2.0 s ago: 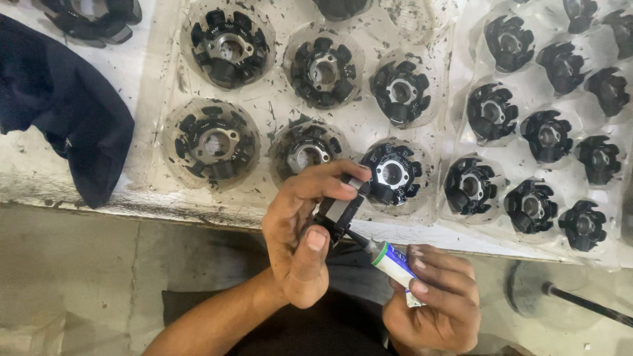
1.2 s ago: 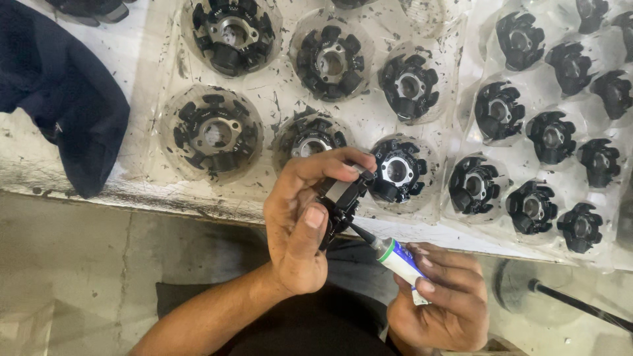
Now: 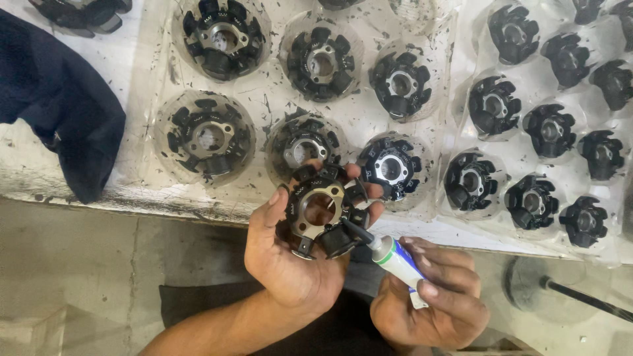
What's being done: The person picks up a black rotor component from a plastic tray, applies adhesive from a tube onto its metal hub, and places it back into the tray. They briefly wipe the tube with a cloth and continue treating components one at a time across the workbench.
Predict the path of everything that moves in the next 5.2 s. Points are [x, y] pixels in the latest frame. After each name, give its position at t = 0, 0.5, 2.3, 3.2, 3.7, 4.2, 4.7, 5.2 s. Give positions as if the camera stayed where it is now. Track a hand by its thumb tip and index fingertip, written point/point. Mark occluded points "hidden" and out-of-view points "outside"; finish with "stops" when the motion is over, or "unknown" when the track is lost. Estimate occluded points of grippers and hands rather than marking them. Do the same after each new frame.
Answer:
white adhesive tube with black nozzle: [397, 260] [395, 261] [462, 253] [409, 275] [396, 285] [391, 280] [399, 278] [401, 274]
black rotor with metal hub: [321, 210] [321, 208] outside stops
black rotor with metal hub: hidden hidden outside [326, 182] [336, 228] [346, 226] [347, 221] [333, 207]
left hand: [275, 191]/[320, 164] [276, 189]/[321, 163] outside [279, 187]/[340, 128] [307, 260]/[344, 204] [314, 244]/[354, 206] [311, 233]/[356, 195] [284, 191]/[332, 165]
right hand: [395, 267]/[434, 282] [392, 267]/[431, 283] [469, 271]/[488, 250] [406, 287]/[436, 286] [388, 294]/[421, 301] [386, 285]/[416, 301] [390, 282]/[424, 297] [396, 282]/[428, 293]

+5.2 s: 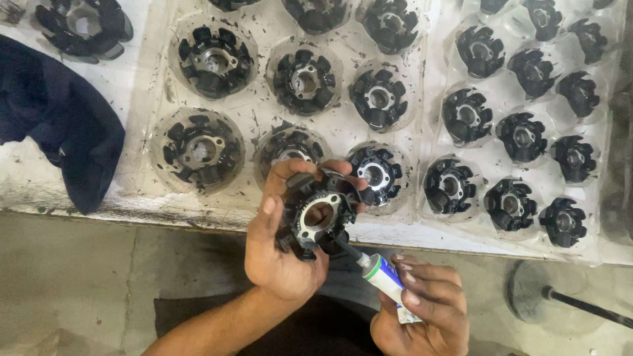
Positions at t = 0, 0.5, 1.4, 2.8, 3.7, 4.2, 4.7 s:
white adhesive tube with black nozzle: [386, 278] [401, 263] [397, 267] [404, 238] [411, 243] [406, 246] [373, 253]
black rotor with metal hub: [318, 215] [324, 212] [330, 211] outside stops
black rotor with metal hub: hidden hidden hidden hidden hidden [233, 149] [304, 205]
left hand: [268, 198]/[313, 174] [273, 188]/[327, 171] [287, 184]/[341, 175] unknown
right hand: [382, 286]/[411, 294] [402, 273]/[433, 277] [392, 273]/[423, 285] [401, 245]/[425, 250] [412, 245]/[432, 257] [406, 258]/[432, 265] [369, 262]/[396, 280]

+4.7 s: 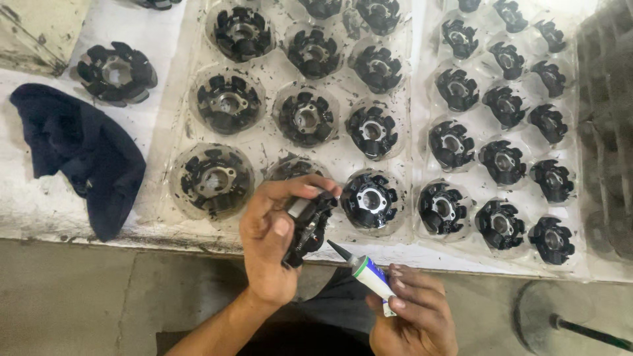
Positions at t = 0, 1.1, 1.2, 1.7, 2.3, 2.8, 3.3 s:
white adhesive tube with black nozzle: [373, 277] [374, 277] [374, 278] [376, 280] [393, 283] [388, 283] [384, 284]
left hand: [284, 218]/[308, 197] [304, 222]/[327, 203] [303, 221]/[326, 200] [296, 219]/[320, 199] [266, 220]/[304, 196] [270, 217]/[309, 199] [269, 216]/[310, 201]
right hand: [370, 286]/[396, 302] [375, 285]/[395, 295] [376, 285]/[395, 296] [373, 288]/[398, 300] [399, 295]/[428, 306] [391, 291]/[421, 307] [385, 290]/[417, 307]

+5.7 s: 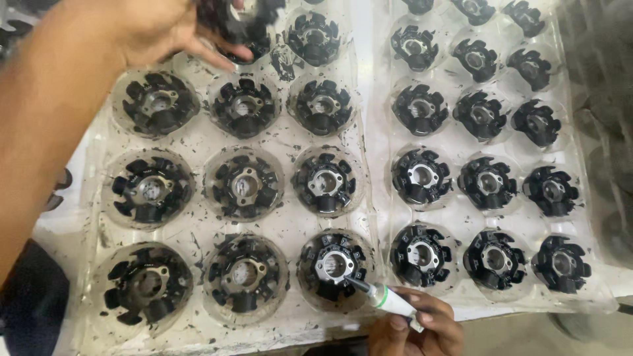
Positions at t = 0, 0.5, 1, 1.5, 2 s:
white adhesive tube with black nozzle: [394, 303] [401, 285] [367, 325] outside outside
black rotor with metal hub: [238, 12] [266, 303] [258, 338] outside [279, 335]
left hand: outside outside/[231, 231] [212, 352]/[258, 278] outside/[279, 320] [257, 345]/[288, 309]
right hand: [401, 312]/[425, 317] [397, 295]/[427, 300] [366, 338]/[400, 338] outside outside

